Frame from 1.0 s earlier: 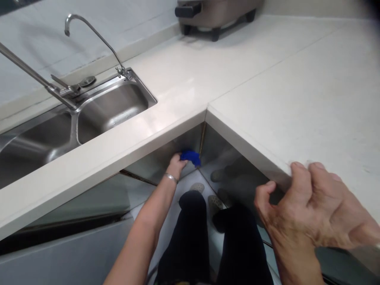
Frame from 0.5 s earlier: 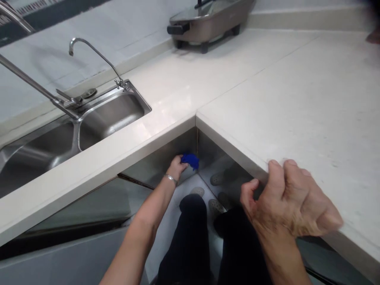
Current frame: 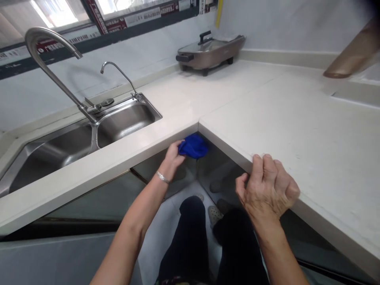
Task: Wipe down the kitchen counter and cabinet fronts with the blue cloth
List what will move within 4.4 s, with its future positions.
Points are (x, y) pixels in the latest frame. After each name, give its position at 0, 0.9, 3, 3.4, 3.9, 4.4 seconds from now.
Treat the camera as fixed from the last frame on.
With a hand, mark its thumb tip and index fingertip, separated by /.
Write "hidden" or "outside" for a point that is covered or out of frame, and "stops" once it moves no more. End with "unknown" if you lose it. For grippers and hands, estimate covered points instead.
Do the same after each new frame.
blue cloth: (194, 146) hidden (227, 167) (301, 242) (221, 160) (259, 208)
left hand: (183, 137)/(186, 140) (174, 160)/(184, 152) (153, 139)/(151, 128) stops

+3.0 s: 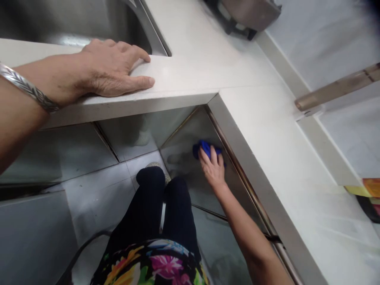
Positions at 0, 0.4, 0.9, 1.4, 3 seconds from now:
blue cloth: (207, 150) (231, 208) (205, 142) (211, 184) hidden
left hand: (155, 82)/(146, 60) (154, 82)/(147, 59) (161, 79)/(149, 57) (158, 81)/(150, 60) (155, 90)/(157, 61)
right hand: (202, 163)/(195, 152) (230, 223)/(218, 210) (199, 151)/(194, 143) (209, 200)/(202, 191) unknown

